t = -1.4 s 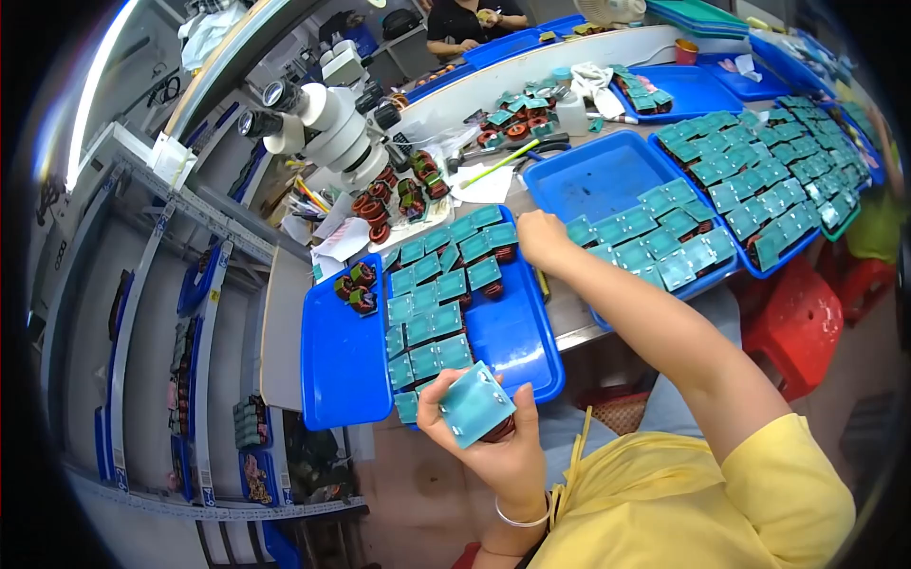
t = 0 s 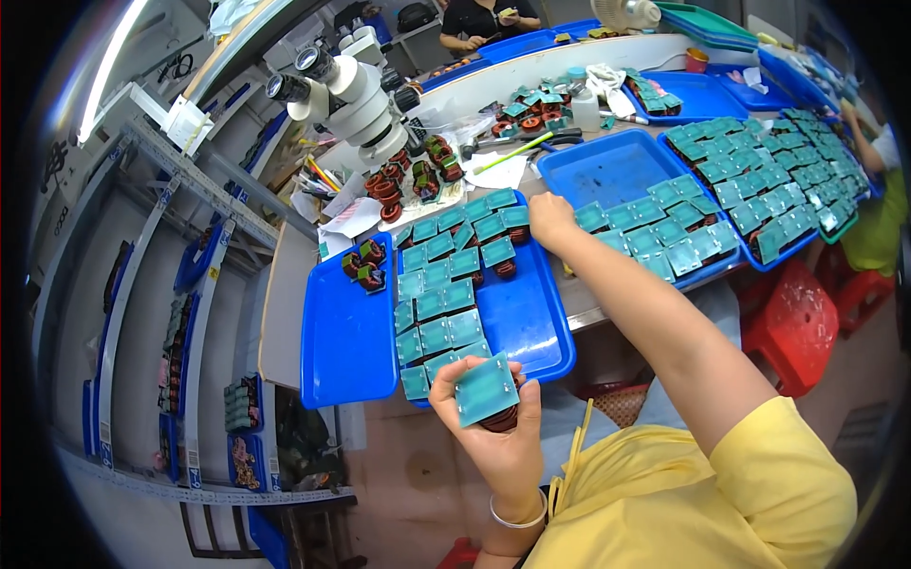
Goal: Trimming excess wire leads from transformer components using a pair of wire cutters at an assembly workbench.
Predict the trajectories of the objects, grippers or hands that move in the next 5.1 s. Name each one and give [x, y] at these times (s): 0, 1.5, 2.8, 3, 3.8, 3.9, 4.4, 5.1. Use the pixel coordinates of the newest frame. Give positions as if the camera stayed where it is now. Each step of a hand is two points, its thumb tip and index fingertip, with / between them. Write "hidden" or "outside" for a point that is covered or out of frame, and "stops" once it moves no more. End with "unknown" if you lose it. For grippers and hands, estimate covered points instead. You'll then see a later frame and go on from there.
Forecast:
copper coil transformer with teal base: [487, 394] [714, 393] [356, 318] [363, 314] stops
blue-handled wire cutters: hidden [806, 356] [683, 374] [619, 356] [616, 280] [645, 283] [683, 282] [675, 294]
yellow utility knife: [567, 266] [783, 368] [665, 376] [605, 358] [541, 336] stops
copper coil transformer with teal base: [473, 353] [473, 353] [473, 353] [473, 353] [575, 341] [601, 338] [636, 330] [641, 346]
left hand: [537, 381]/[463, 362] [738, 424]/[704, 354] [361, 312]/[341, 302] [466, 374]/[446, 339] [557, 367]/[538, 314] [571, 368]/[559, 322] [597, 356]/[598, 337] [590, 359]/[618, 333]
right hand: [537, 217]/[536, 215] [782, 362]/[787, 317] [664, 382]/[649, 352] [605, 364]/[588, 330] [601, 324]/[562, 287] [630, 337]/[582, 289] [662, 348]/[628, 281] [655, 383]/[625, 297]

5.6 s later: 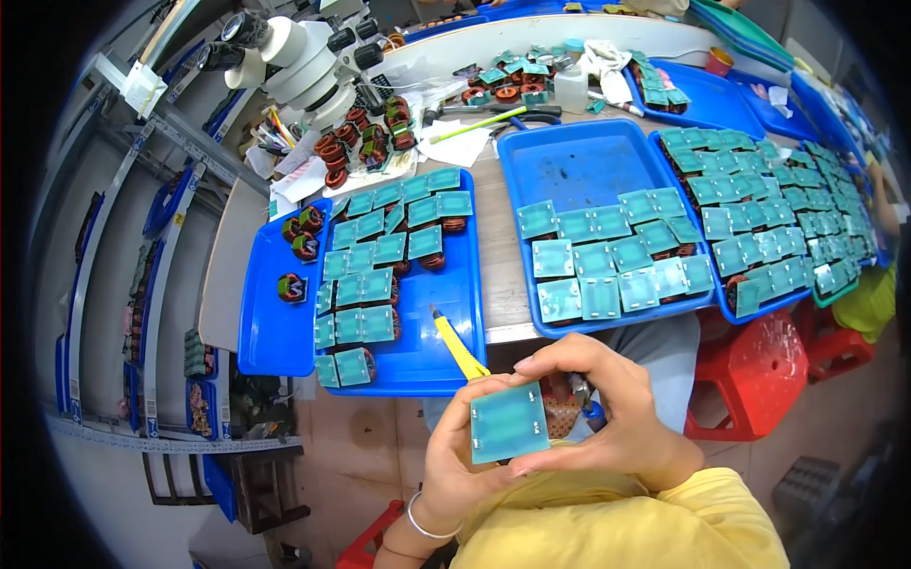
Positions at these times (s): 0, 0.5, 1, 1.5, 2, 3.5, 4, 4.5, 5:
blue-handled wire cutters: [588, 401] [627, 351] [606, 382] [587, 443] [576, 451] [623, 425] [618, 421] [612, 430] [612, 427]
copper coil transformer with teal base: [508, 422] [505, 401] [483, 441] [505, 426] [527, 433] [592, 471] [593, 466] [599, 466] [608, 463]
left hand: [531, 474]/[495, 379] [462, 425]/[508, 363] [460, 486]/[521, 396] [545, 468]/[497, 381] [561, 479]/[509, 385] [589, 522]/[568, 416] [593, 511]/[577, 415] [597, 513]/[581, 414] [599, 495]/[598, 410]
right hand: [509, 471]/[527, 364] [612, 368]/[606, 349] [588, 408]/[587, 360] [571, 479]/[593, 409] [568, 486]/[597, 421] [607, 458]/[645, 402] [602, 452]/[644, 405] [596, 464]/[636, 404] [596, 456]/[636, 405]

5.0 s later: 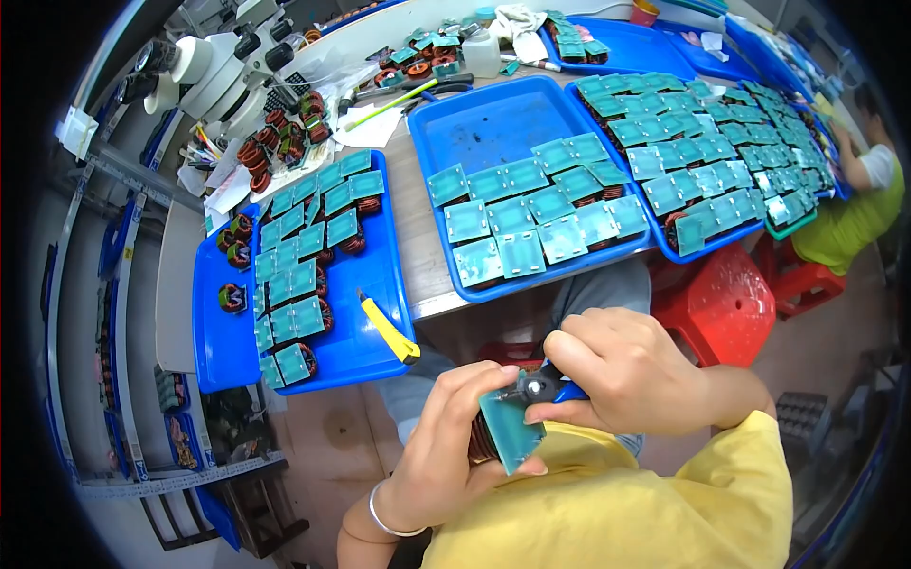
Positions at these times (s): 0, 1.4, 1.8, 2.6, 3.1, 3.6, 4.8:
blue-handled wire cutters: [544, 387] [546, 410] [545, 382] [577, 116] [561, 100] [480, 324] [488, 379]
copper coil transformer with teal base: [508, 428] [468, 397] [453, 362] [582, 116] [568, 125] stops
copper coil transformer with teal base: [293, 364] [293, 364] [293, 364] [297, 363] [305, 365] [397, 373] [405, 387]
left hand: [545, 463]/[513, 369] [513, 426]/[456, 348] [464, 389]/[439, 311] [323, 374]/[280, 357] [329, 377]/[285, 356] [414, 427]/[344, 330] [461, 423]/[404, 332]
right hand: [532, 421]/[566, 361] [540, 438]/[574, 384] [516, 401]/[524, 364] [592, 131]/[572, 101] [569, 119]/[551, 100] [443, 405]/[417, 347] [495, 418]/[497, 340]

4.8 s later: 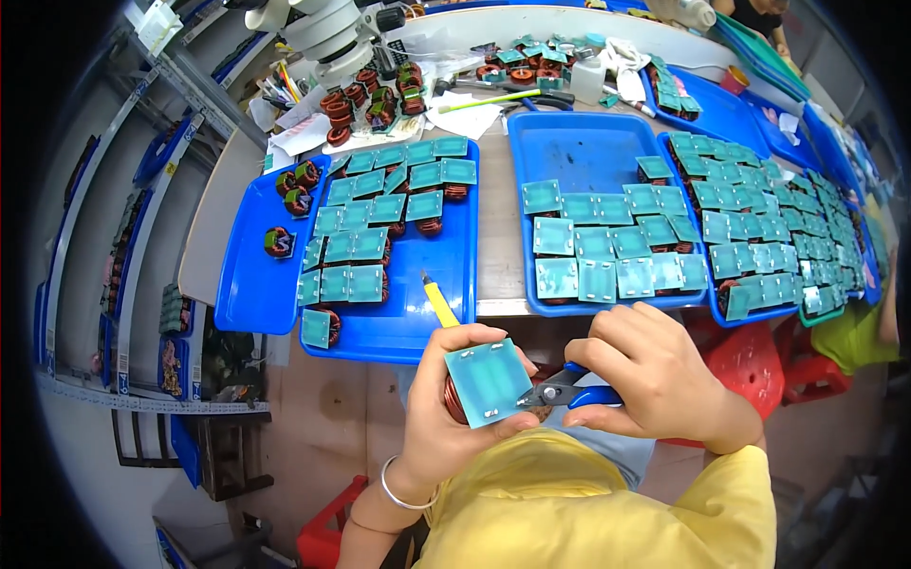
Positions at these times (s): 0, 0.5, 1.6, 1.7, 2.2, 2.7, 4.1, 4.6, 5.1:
blue-handled wire cutters: [564, 391] [578, 410] [576, 428] [580, 428] [636, 444] [665, 441] [657, 185] [625, 152] [588, 250]
copper coil transformer with teal base: [488, 383] [498, 401] [525, 405] [534, 406] [605, 421] [626, 463] [630, 178] [628, 169] [626, 163]
copper coil transformer with teal base: [317, 329] [317, 329] [317, 329] [317, 329] [317, 329] [317, 329] [312, 332] [296, 334] [440, 358]
left hand: [546, 427]/[495, 329] [564, 447]/[503, 351] [563, 461]/[538, 355] [568, 461]/[550, 358] [616, 470]/[618, 391] [632, 522]/[649, 422] [332, 339]/[291, 321] [321, 341]/[292, 329] [457, 406]/[451, 331]
right hand: [561, 429]/[580, 357] [579, 443]/[598, 375] [572, 459]/[600, 398] [575, 458]/[606, 402] [618, 461]/[645, 427] [648, 470]/[685, 425] [631, 210]/[649, 168] [630, 179]/[641, 148] [556, 314]/[579, 269]

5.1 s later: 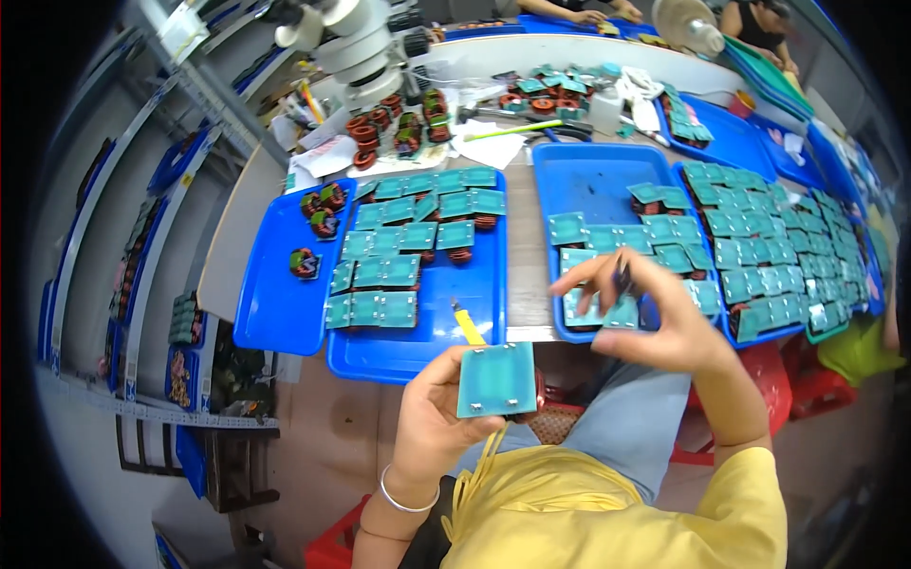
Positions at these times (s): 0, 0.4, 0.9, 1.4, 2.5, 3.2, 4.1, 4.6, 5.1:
blue-handled wire cutters: [623, 282] [647, 358] [678, 323] [615, 405] [702, 434] [706, 430] [689, 423] [685, 421] [695, 439]
copper coil transformer with teal base: [497, 380] [578, 409] [577, 374] [554, 389] [674, 426] [687, 449] [673, 442] [670, 437] [673, 405]
left hand: [508, 424]/[497, 355] [557, 463]/[563, 369] [523, 384]/[561, 340] [592, 430]/[553, 358] [666, 470]/[667, 394] [673, 501]/[677, 414] [662, 481]/[670, 412] [655, 473]/[668, 404] [674, 447]/[658, 377]
right hand: [594, 340]/[615, 298] [598, 448]/[618, 370] [660, 358]/[659, 313] [611, 439]/[628, 374] [680, 455]/[706, 412] [691, 452]/[722, 413] [673, 448]/[704, 410] [669, 442]/[702, 413] [677, 460]/[705, 422]

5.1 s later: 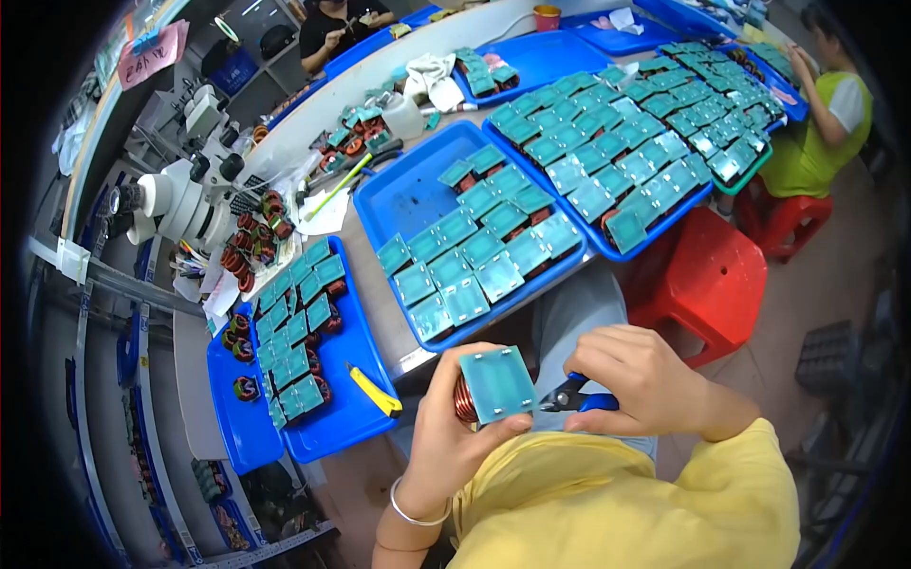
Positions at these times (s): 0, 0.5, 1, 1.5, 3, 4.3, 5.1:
blue-handled wire cutters: [575, 397] [550, 412] [550, 413] [592, 378] [413, 221] [443, 299] [457, 414]
copper coil transformer with teal base: [495, 385] [498, 393] [505, 394] [478, 381] hidden [388, 218] [388, 218]
copper coil transformer with teal base: [306, 394] [306, 394] [306, 394] [306, 394] [320, 402] [394, 395] [388, 417]
left hand: [540, 419]/[496, 356] [539, 436]/[493, 358] [545, 430]/[503, 359] [464, 402]/[496, 359] [339, 430]/[305, 374] [347, 417]/[384, 354] [445, 442]/[361, 380]
right hand: [561, 427]/[581, 373] [544, 442]/[568, 386] [547, 438]/[573, 390] [593, 404]/[605, 367] [416, 243]/[410, 228] [445, 347]/[436, 304] [474, 443]/[455, 382]

